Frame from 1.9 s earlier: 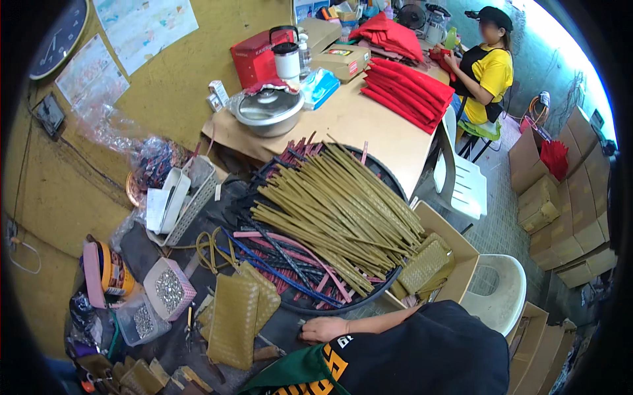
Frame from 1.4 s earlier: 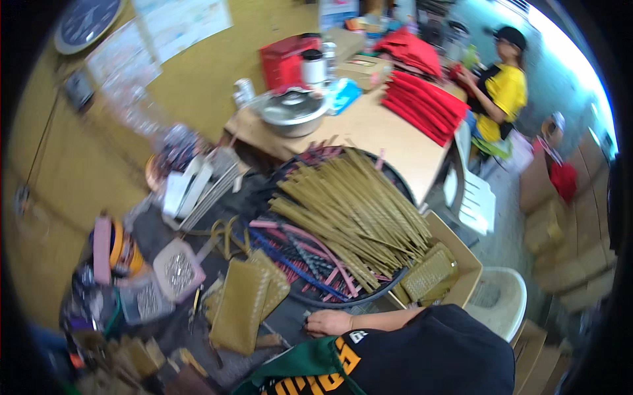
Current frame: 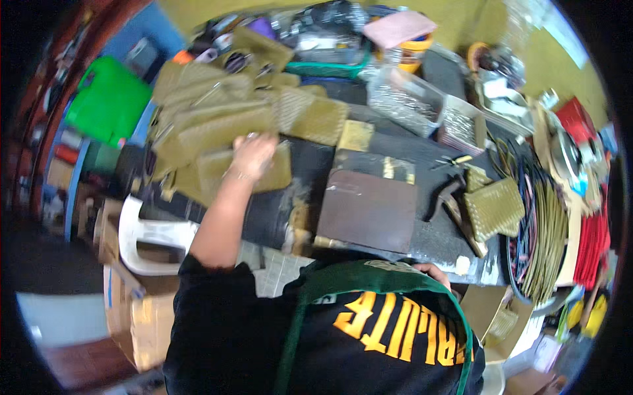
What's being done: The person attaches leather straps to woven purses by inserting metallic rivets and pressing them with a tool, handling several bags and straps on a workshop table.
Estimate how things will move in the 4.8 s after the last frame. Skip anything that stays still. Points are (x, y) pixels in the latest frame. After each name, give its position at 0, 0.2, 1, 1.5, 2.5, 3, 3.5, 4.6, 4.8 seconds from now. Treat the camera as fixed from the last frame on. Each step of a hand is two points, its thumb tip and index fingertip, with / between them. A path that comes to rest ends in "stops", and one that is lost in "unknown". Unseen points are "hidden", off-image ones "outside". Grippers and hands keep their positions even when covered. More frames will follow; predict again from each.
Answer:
olive woven purse: (220, 130) (219, 149) (519, 238) (506, 264) (502, 257) (501, 245) (517, 239) (472, 275) (472, 274)
left hand: (265, 165)/(267, 147) (259, 180)/(259, 157) (507, 254)/(544, 227) (515, 281)/(520, 246) (520, 262)/(521, 259) (529, 256)/(529, 252) (530, 156)/(526, 167) (498, 263)/(493, 272) (499, 263)/(493, 272)
right hand: (414, 280)/(413, 270) (408, 276)/(406, 264) (508, 248)/(515, 232) (501, 273)/(507, 261) (496, 269)/(507, 264) (511, 265)/(517, 270) (494, 307)/(507, 287) (525, 249)/(518, 251) (536, 252)/(540, 253)

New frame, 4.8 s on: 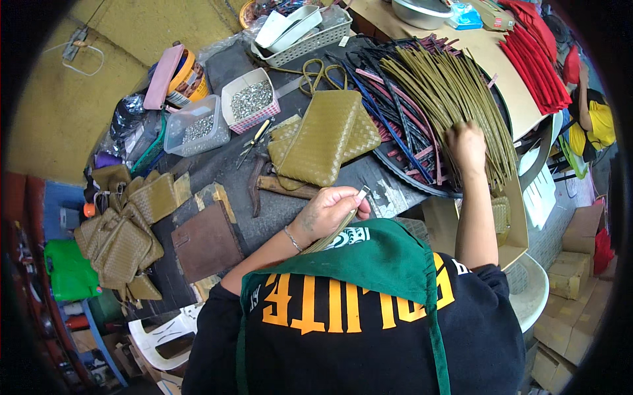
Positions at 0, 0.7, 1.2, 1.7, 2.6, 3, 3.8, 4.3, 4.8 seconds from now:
olive woven purse: (326, 237) (327, 236) (332, 237) (327, 241) (332, 242) (331, 241) (328, 234) (310, 243) (313, 241)
olive leather strap: hidden (439, 112) (395, 120) (425, 123) (431, 126) (438, 129) (478, 123) (399, 127) (398, 133)
left hand: (361, 198)/(367, 210) (358, 200)/(368, 197) (372, 201)/(377, 203) (366, 212)/(369, 217) (378, 233)/(380, 230) (369, 221)/(367, 223) (360, 203)/(363, 213) (345, 202)/(351, 207) (349, 197)/(353, 198)
right hand: (450, 130)/(457, 127) (443, 128)/(440, 124) (396, 131)/(397, 122) (454, 72)/(455, 65) (460, 69)/(449, 50) (479, 68)/(486, 53) (515, 183)/(505, 171) (371, 171)/(371, 161) (363, 181)/(366, 163)

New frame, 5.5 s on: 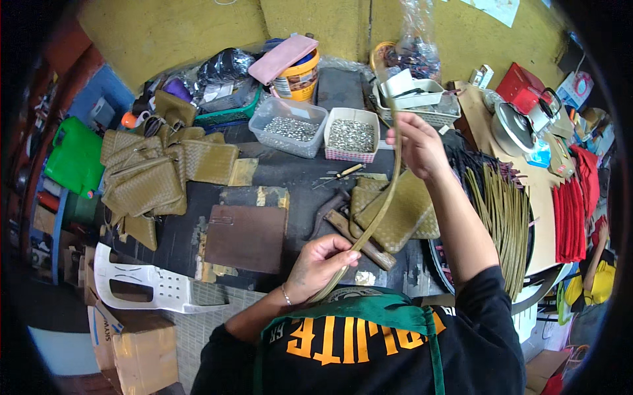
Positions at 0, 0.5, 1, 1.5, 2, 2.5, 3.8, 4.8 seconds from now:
olive woven purse: (326, 288) (311, 279) (297, 274) (270, 296) (270, 300) (271, 298) hidden hidden
olive leather strap: (396, 173) (335, 196) (328, 196) (347, 211) (347, 218) (356, 205) (413, 303) (406, 319)
left hand: (351, 255)/(353, 254) (320, 256)/(323, 256) (311, 244)/(312, 244) (317, 253)/(316, 246) (314, 260)/(309, 256) (321, 264)/(316, 264) (308, 277)/(308, 270) (307, 280)/(305, 273)
right hand: (398, 122)/(390, 118) (357, 146)/(358, 143) (365, 138)/(365, 136) (331, 254)/(329, 250) (320, 263)/(321, 259) (330, 261)/(337, 244) (342, 263)/(347, 252) (328, 282)/(336, 272)

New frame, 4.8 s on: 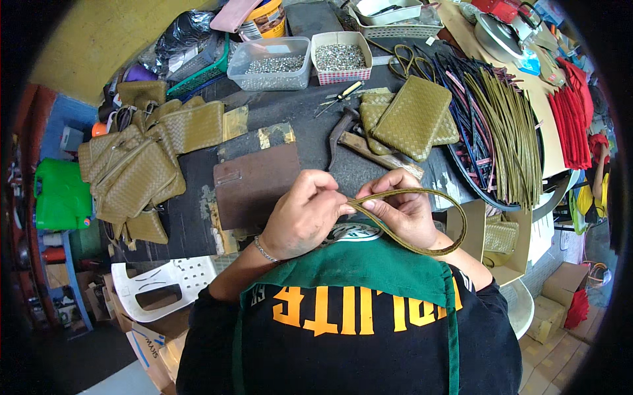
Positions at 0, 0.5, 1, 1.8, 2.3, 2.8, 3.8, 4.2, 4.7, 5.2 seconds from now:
olive woven purse: hidden hidden hidden hidden hidden hidden hidden (310, 163) (290, 157) (271, 151)
olive leather strap: (464, 225) (454, 227) (446, 227) (431, 203) (421, 238) (446, 223) (466, 212) (492, 235) (487, 202) (472, 183)
left hand: (348, 208)/(344, 200) (347, 215)/(350, 204) (362, 213)/(357, 201) (352, 199)/(348, 193) (351, 197)/(348, 192) (358, 201)/(356, 193) (359, 194)/(359, 182) (374, 192)/(383, 176) (342, 199)/(338, 184) (310, 183)/(304, 167)
right hand: (371, 204)/(377, 191) (360, 216)/(365, 199) (364, 204)/(371, 190) (357, 202)/(356, 191) (367, 208)/(362, 193) (368, 204)/(366, 194) (370, 195)/(371, 183) (400, 202)/(399, 177) (355, 140)/(340, 124) (282, 85)/(284, 85)

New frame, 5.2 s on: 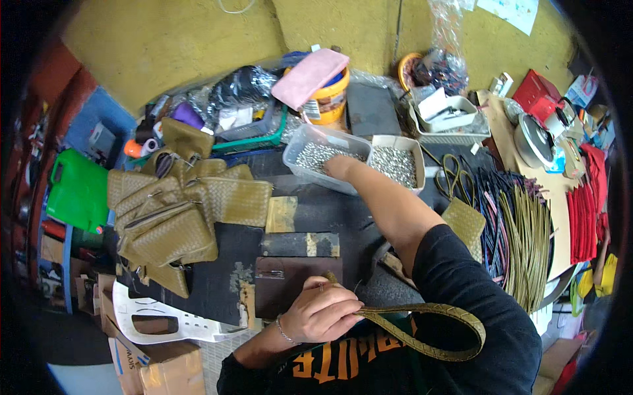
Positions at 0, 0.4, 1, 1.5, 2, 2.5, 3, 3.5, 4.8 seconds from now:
olive woven purse: (329, 280) (352, 283) (387, 293) (421, 304) (419, 301) (419, 303) (421, 308) hidden hidden
olive leather strap: (481, 338) (480, 342) (487, 381) outside outside outside outside (506, 266) (488, 271)
small silver rivet: hidden hidden (420, 277) (438, 342) (435, 342) (431, 342) hidden hidden hidden
left hand: (358, 315)/(358, 304) (371, 319)/(371, 310) (395, 332)/(415, 330) (419, 344)/(424, 347) (415, 339)/(421, 341) (415, 339)/(423, 342) (416, 340)/(422, 343) (415, 324)/(419, 310) (411, 310)/(407, 316)
right hand: (330, 173)/(332, 173) (335, 168)/(334, 160) (428, 274)/(423, 269) (439, 346)/(440, 339) (435, 344)/(436, 338) (434, 344)/(440, 338) (432, 349)/(440, 343) (420, 319)/(423, 310) (423, 309)/(418, 297)

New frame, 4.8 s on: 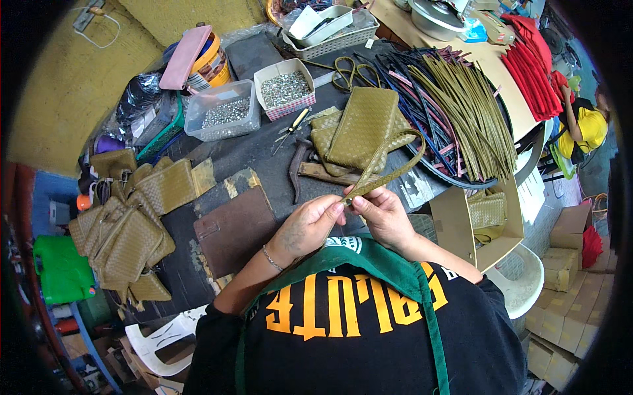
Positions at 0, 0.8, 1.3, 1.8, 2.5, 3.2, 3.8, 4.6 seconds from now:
olive woven purse: hidden hidden hidden hidden (354, 192) (349, 128) stops
olive leather strap: (417, 135) (397, 131) (431, 141) (410, 140) (376, 14) (333, 66) stops
olive woven purse: (129, 247) (129, 247) (129, 247) (129, 247) (129, 247) (129, 247) (129, 247) (156, 150)
left hand: (341, 205)/(347, 215) (343, 207)/(344, 208) (344, 215)/(322, 177) (354, 212)/(347, 178) (335, 213)/(338, 185) (227, 205)/(235, 193) (167, 219)/(152, 215) (156, 154)/(150, 145)
right hand: (356, 200)/(346, 190) (356, 199)/(351, 189) (346, 205)/(343, 197) (344, 209)/(339, 198) (385, 98)/(387, 103) (446, 131)/(455, 121) (473, 136)/(481, 133) (458, 151)/(465, 140)

